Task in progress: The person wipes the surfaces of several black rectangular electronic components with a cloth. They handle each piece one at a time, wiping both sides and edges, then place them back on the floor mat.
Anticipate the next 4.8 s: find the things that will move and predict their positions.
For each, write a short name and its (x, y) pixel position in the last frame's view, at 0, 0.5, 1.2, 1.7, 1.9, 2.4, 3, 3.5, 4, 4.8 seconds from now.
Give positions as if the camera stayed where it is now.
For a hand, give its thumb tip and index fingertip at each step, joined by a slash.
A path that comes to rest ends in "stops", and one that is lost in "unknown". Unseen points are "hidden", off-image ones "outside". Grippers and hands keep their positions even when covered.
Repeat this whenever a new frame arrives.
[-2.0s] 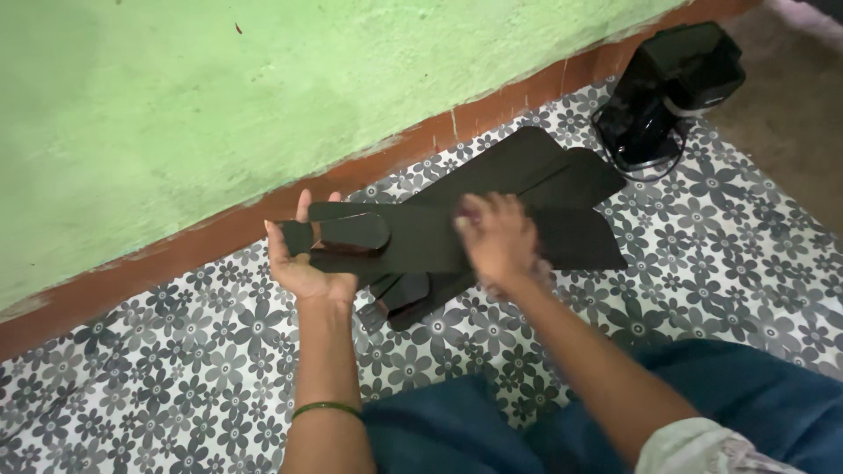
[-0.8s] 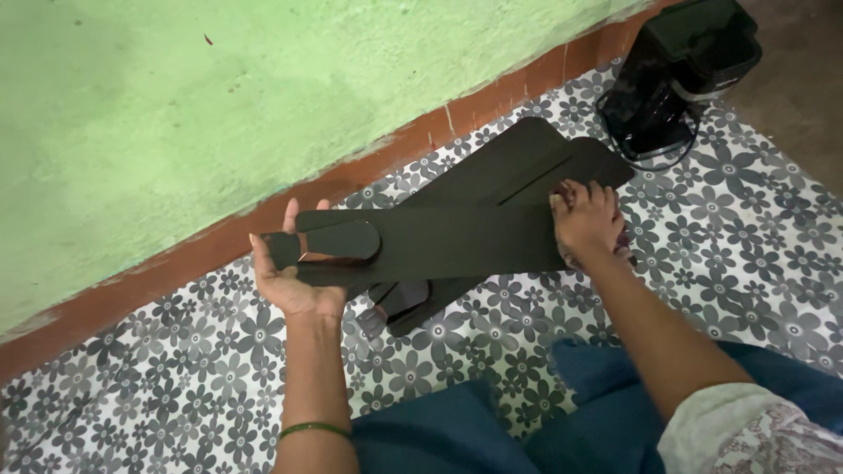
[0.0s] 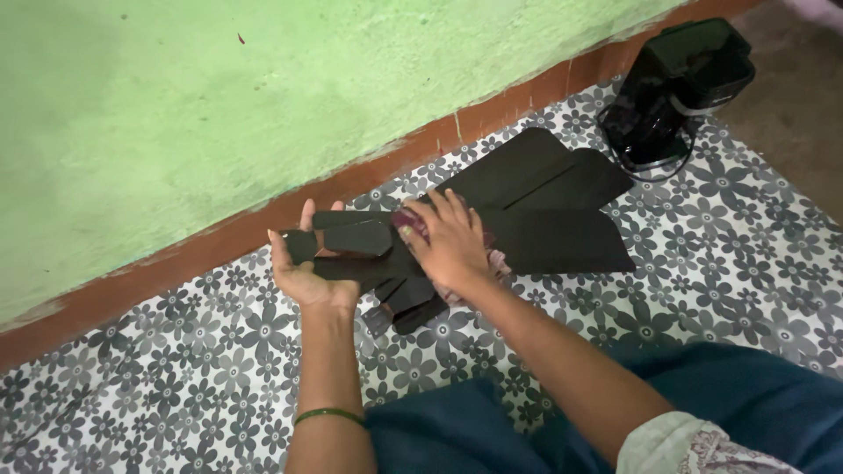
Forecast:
maroon patterned cloth: (450, 250) (558, 233) (489, 235) (468, 238) (524, 231) (573, 228) (432, 229) (521, 228) (591, 226) (431, 238)
right hand: (406, 233)/(410, 201) (522, 204)/(534, 184) (449, 212)/(462, 186) (426, 218)/(434, 189) (483, 207)/(494, 183) (536, 198)/(549, 181) (389, 210)/(395, 178) (482, 200)/(491, 180) (555, 198)/(565, 184) (386, 218)/(392, 186)

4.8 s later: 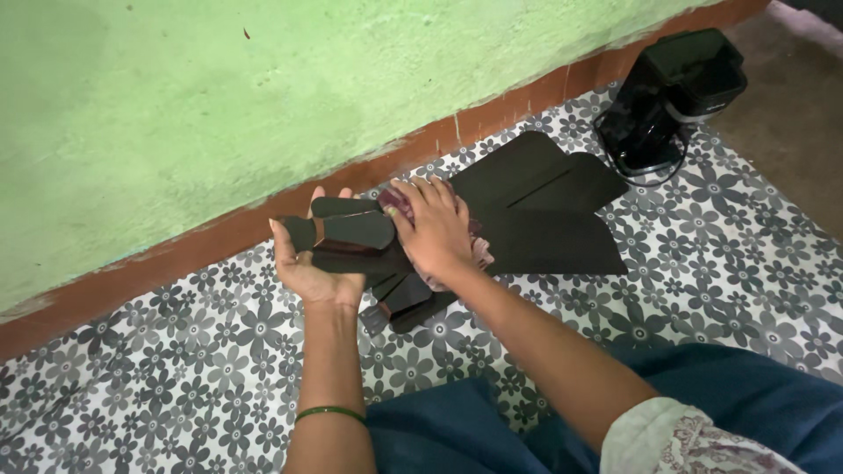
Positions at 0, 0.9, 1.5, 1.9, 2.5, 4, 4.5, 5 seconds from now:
maroon patterned cloth: (435, 233) (593, 233) (435, 236) (517, 236) (591, 236) (591, 232) (438, 234) (535, 231)
left hand: (266, 223)/(321, 187) (273, 221)/(324, 186) (268, 224)/(321, 191) (263, 226)/(304, 206) (268, 222)/(327, 191) (269, 221)/(326, 190) (266, 223)/(325, 191) (262, 227)/(304, 201)
right hand: (391, 213)/(397, 181) (562, 201)/(575, 186) (394, 219)/(398, 188) (478, 212)/(488, 188) (558, 208)/(571, 191) (555, 205)/(569, 186) (395, 218)/(400, 185) (499, 205)/(508, 189)

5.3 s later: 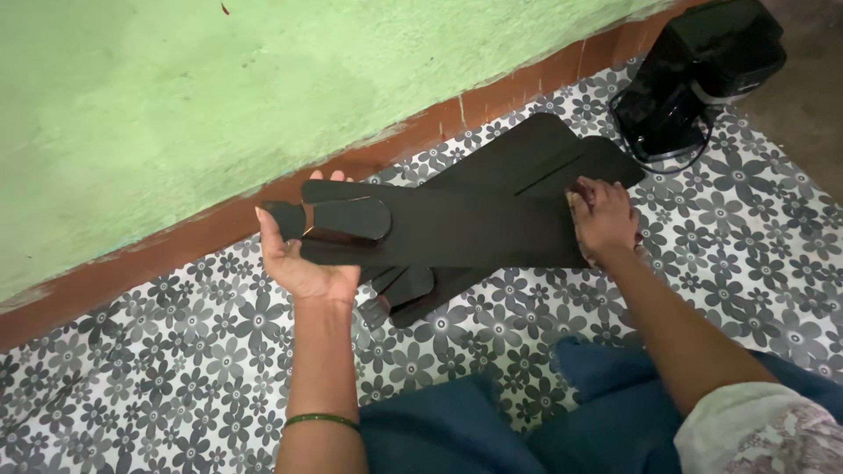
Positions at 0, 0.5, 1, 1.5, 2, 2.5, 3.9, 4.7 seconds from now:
maroon patterned cloth: (606, 225) (445, 221) (561, 227) (536, 230) (436, 261) (441, 259) (432, 233) (531, 235)
right hand: (572, 197)/(582, 178) (398, 200)/(404, 168) (521, 198)/(530, 178) (495, 206)/(503, 179) (403, 267)/(396, 243) (400, 244)/(398, 222) (395, 224)/(380, 186) (498, 206)/(499, 182)

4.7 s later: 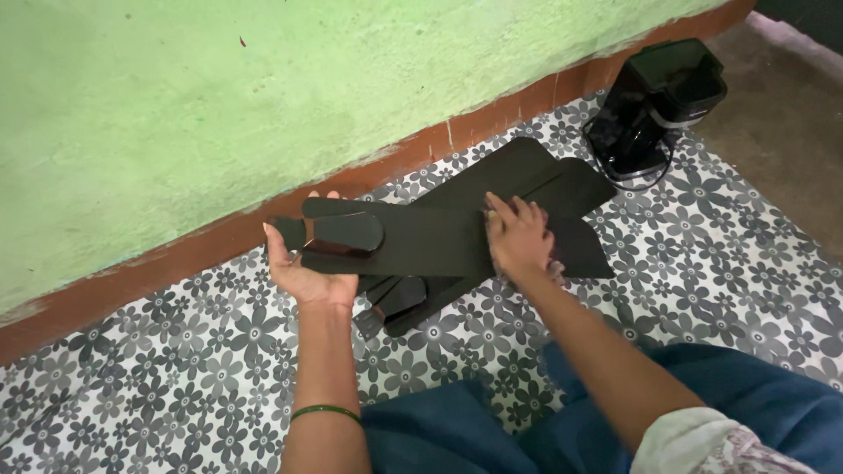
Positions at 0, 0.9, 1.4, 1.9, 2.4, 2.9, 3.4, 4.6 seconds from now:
maroon patterned cloth: (522, 244) (550, 243) (538, 243) (465, 243) (581, 243) (496, 245) (482, 245) (434, 242)
right hand: (491, 216)/(491, 194) (521, 215)/(519, 194) (505, 217)/(506, 194) (428, 219)/(420, 191) (556, 212)/(555, 195) (462, 220)/(462, 192) (447, 220)/(445, 192) (397, 230)/(394, 196)

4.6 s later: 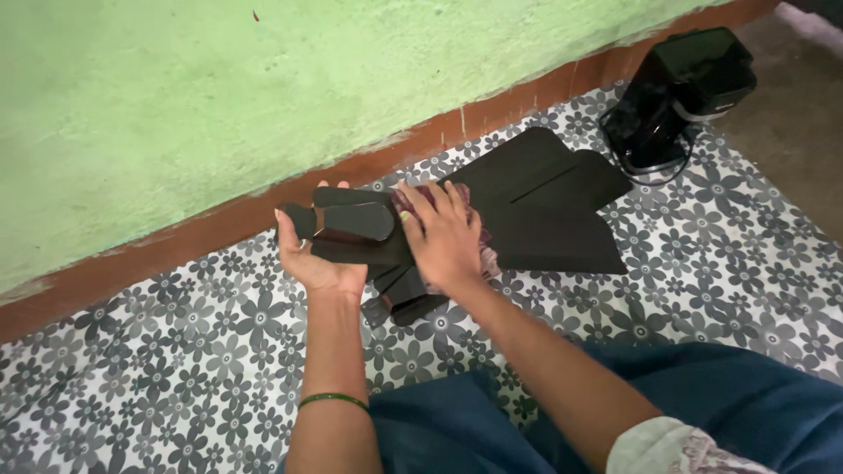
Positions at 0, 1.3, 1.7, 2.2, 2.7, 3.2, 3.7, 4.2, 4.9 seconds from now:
maroon patterned cloth: (445, 233) (458, 233) (488, 228) (596, 231) (476, 229) (508, 232) (583, 236) (469, 258) (361, 217)
left hand: (273, 212)/(323, 184) (275, 210)/(323, 181) (273, 212)/(325, 182) (276, 208)/(329, 177) (276, 209)/(324, 178) (274, 211)/(324, 180) (276, 211)/(326, 181) (258, 221)/(327, 182) (252, 228)/(321, 178)
right hand: (407, 219)/(406, 186) (417, 208)/(417, 180) (452, 197)/(448, 182) (568, 200)/(567, 190) (441, 202)/(441, 178) (479, 201)/(475, 182) (555, 206)/(556, 187) (443, 246)/(428, 213) (322, 223)/(310, 180)

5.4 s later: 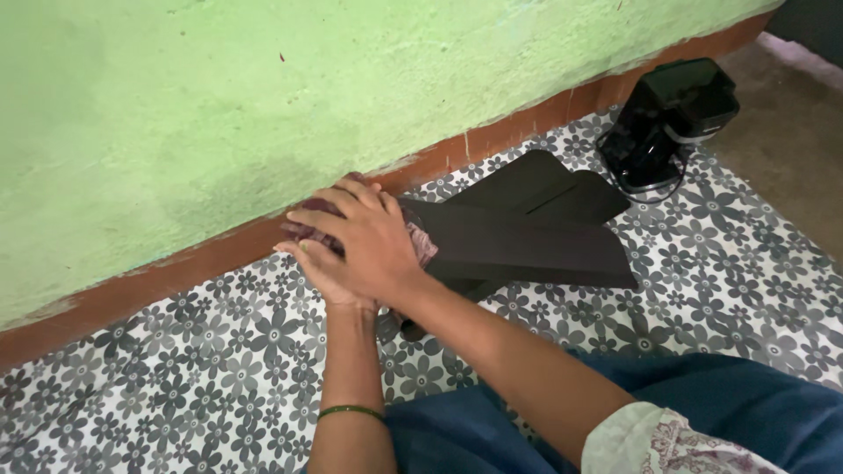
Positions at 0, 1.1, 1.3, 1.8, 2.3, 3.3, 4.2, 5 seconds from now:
maroon patterned cloth: (358, 233) (481, 240) (521, 245) (468, 243) (516, 248) (468, 241) (607, 249) (504, 254)
left hand: (274, 247)/(324, 189) (278, 238)/(355, 196) (281, 238)/(357, 196) (285, 235)/(357, 196) (285, 235)/(354, 198) (334, 216)/(351, 199) stops
right hand: (308, 248)/(296, 216) (452, 213)/(454, 197) (494, 215)/(496, 202) (435, 221)/(442, 194) (490, 228)/(495, 201) (436, 226)/(440, 198) (585, 226)/(597, 209) (474, 241)/(478, 208)

